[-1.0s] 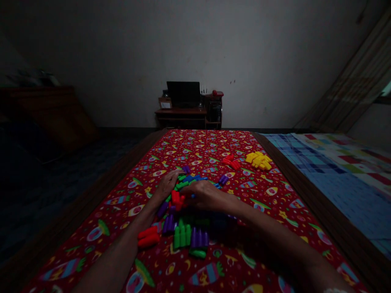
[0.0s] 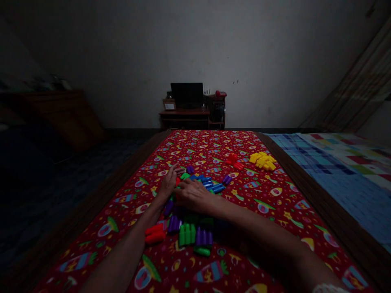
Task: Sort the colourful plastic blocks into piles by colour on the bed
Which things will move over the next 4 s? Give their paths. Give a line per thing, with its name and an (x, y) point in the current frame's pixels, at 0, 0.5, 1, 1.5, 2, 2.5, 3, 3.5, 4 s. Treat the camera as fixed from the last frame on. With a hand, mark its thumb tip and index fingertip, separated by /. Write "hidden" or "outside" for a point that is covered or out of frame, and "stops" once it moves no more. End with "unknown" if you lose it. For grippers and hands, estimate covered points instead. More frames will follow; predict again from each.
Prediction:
red block: (178, 181) (181, 183) (176, 177) (193, 170) (196, 170) (239, 161) hidden hidden hidden
red block: hidden (181, 202) (181, 202) (181, 202) (181, 202) (181, 202) (183, 199) (209, 163) (235, 157)
left hand: (177, 172)/(181, 164) (182, 177)/(186, 173) (180, 174)/(175, 174) (193, 169)/(187, 168) (198, 170)/(193, 169) (174, 197)/(176, 194) (178, 201)/(177, 199) (190, 180)/(191, 177) (190, 192)/(190, 192)
right hand: (177, 204)/(176, 196) (224, 157)/(224, 148) (240, 153)/(238, 149) (195, 176)/(198, 179) (196, 172)/(199, 176) (240, 160)/(240, 165) (228, 154)/(225, 154) (207, 165)/(209, 167) (238, 159)/(237, 153)

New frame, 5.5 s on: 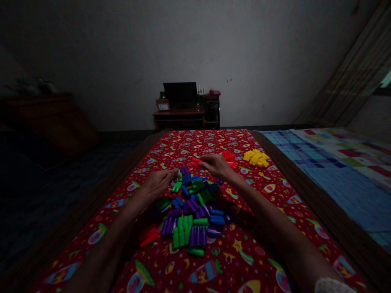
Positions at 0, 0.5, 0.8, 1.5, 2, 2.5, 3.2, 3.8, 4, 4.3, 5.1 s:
red block: (197, 162) (230, 155) hidden hidden hidden hidden hidden hidden hidden hidden hidden
red two-prong block: (149, 237) (152, 232) (162, 195) (234, 157) hidden hidden hidden hidden hidden hidden hidden
small purple block: (221, 177) (221, 177) (221, 177) (221, 177) (221, 177) (221, 177) (221, 177) (221, 177) (218, 176) (220, 190) (261, 185)
purple three-prong block: (197, 236) (197, 236) (197, 236) (197, 236) (197, 236) (197, 236) hidden hidden hidden hidden (189, 215)
purple block: (169, 226) (169, 226) (169, 226) (169, 226) (167, 222) (166, 219) (162, 223) (162, 223) (162, 223) (160, 224) (167, 212)
green three-prong block: (180, 237) (180, 237) (180, 237) (180, 237) (185, 230) (172, 235) stops
left hand: (180, 171)/(178, 182) (156, 235)/(158, 225) (168, 199)/(163, 188) (161, 220)/(160, 202) (178, 188)/(178, 175) (192, 171)/(197, 172) (211, 244)/(222, 233) (206, 245)/(220, 234) (209, 254)/(222, 237) (206, 232)/(212, 222) (182, 207)/(188, 194)
right hand: (199, 164)/(199, 167) (232, 151)/(230, 150) (200, 164)/(195, 162) (239, 156)/(238, 156) (235, 151)/(235, 154) (190, 177)/(188, 181) (218, 166)/(222, 153) (220, 159)/(221, 150) (222, 166)/(220, 169) (221, 187)/(219, 187) (258, 183)/(255, 179)

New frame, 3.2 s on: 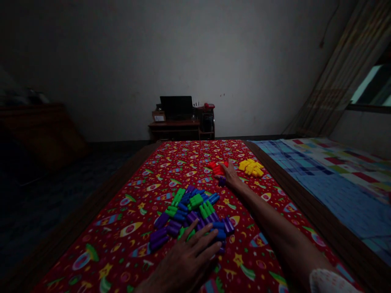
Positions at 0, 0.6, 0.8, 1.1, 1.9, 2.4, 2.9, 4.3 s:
small purple block: (222, 181) (222, 181) (216, 186) (219, 202) (259, 194) (277, 190) stops
purple two-prong block: (229, 225) (229, 225) (229, 225) (229, 225) (229, 225) (246, 203) (266, 195) (266, 195)
narrow purple block: hidden hidden hidden (216, 245) (216, 252) (216, 252) (216, 252) (212, 253)
purple block: (159, 239) (159, 239) (159, 239) (157, 241) (163, 227) (167, 220) stops
left hand: (211, 259)/(223, 246) (206, 261)/(220, 248) (209, 271)/(222, 251) (205, 247)/(211, 235) (180, 220)/(186, 206) (162, 207)/(169, 200) (163, 207)/(170, 202) (164, 207)/(171, 204)
right hand: (215, 176)/(218, 163) (217, 168)/(218, 160) (219, 176)/(217, 178) (219, 197)/(217, 198) (255, 192)/(251, 188) (243, 209)/(241, 208) (225, 220)/(220, 214) (210, 254)/(210, 250)

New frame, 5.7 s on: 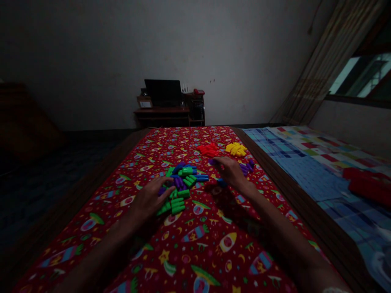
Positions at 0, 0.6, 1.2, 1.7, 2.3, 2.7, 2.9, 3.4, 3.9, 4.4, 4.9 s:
purple block: (164, 190) (160, 192) (199, 176) (243, 163) hidden hidden hidden hidden hidden hidden hidden
purple block: hidden hidden hidden (164, 189) (166, 185) (201, 170) (241, 152) hidden hidden hidden hidden
purple block: hidden (152, 208) (152, 208) (152, 208) (152, 208) (153, 203) (153, 201) (157, 184) (202, 175) (249, 162) hidden
purple block: (180, 183) (180, 183) (180, 183) (180, 183) (180, 183) (180, 183) (180, 183) (180, 183) (180, 183) (180, 183) (194, 185)
left hand: (174, 187)/(173, 184) (162, 185)/(159, 181) (180, 186)/(179, 183) (164, 191)/(163, 191) (171, 189)/(171, 185) (176, 194)/(178, 191) (156, 203)/(159, 199) (167, 187)/(166, 180) (185, 192)/(185, 181) (182, 185)/(182, 180) (192, 185)/(189, 186)
right hand: (216, 167)/(212, 165) (232, 159)/(229, 159) (202, 174)/(200, 175) (242, 156)/(240, 156) (197, 194)/(191, 189) (209, 173)/(206, 171) (241, 155)/(241, 156) (242, 154)/(239, 157) (205, 176)/(202, 177) (250, 159)/(249, 158) (198, 190)/(192, 185)

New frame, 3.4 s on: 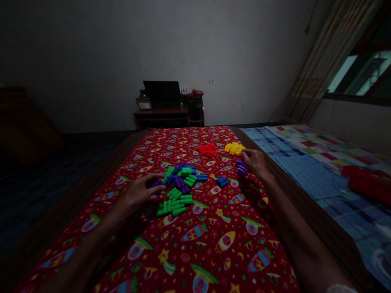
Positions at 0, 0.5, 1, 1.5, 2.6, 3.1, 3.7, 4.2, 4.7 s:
purple block: (156, 184) (201, 175) (247, 161) hidden hidden hidden hidden hidden hidden
purple block: (178, 183) (179, 183) (180, 183) (193, 185) hidden hidden hidden hidden hidden
purple block: (185, 190) (185, 190) (185, 190) (185, 190) (185, 190) (187, 189) (244, 169) hidden hidden
small purple block: hidden hidden hidden hidden hidden (173, 183) (185, 186) (203, 186) (251, 162)
green three-prong block: (190, 181) (190, 181) (190, 181) hidden (191, 179) (195, 180) (199, 181) stops
left hand: (167, 187)/(166, 180) (185, 192)/(184, 181) (181, 185)/(182, 180) (191, 185)/(188, 186) (178, 188)/(181, 183) (178, 186)/(178, 181) (185, 185)/(184, 183) (193, 192)/(194, 189) (153, 175)/(157, 173)
right hand: (240, 154)/(238, 157) (204, 176)/(201, 177) (248, 158)/(247, 158) (197, 190)/(191, 185) (198, 189)/(193, 189) (188, 195)/(182, 191) (245, 171)/(244, 167) (207, 188)/(204, 186) (251, 158)/(250, 160)

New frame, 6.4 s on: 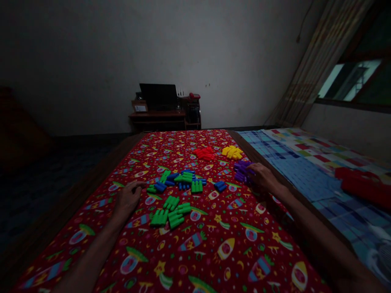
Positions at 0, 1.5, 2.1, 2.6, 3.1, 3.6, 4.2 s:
green three-prong block: (197, 186) (187, 190) (187, 198) (187, 206) stops
green block: (186, 177) (179, 180) (177, 193) (206, 168) (212, 168) stops
green block: hidden hidden (170, 195) (167, 192) (176, 185) (210, 170) hidden
narrow green block: (152, 189) hidden hidden hidden hidden (156, 193) (188, 176)
left hand: (141, 187)/(146, 186) (146, 183)/(150, 175) (166, 191)/(171, 184) (164, 190)/(165, 180) (174, 188)/(173, 179) (160, 193)/(161, 188) (172, 190)/(172, 181)
right hand: (249, 173)/(246, 173) (180, 174)/(177, 177) (177, 199)/(177, 195) (210, 167)/(208, 165) (179, 188)/(176, 187) (209, 165)/(207, 165) (191, 176)/(190, 180)

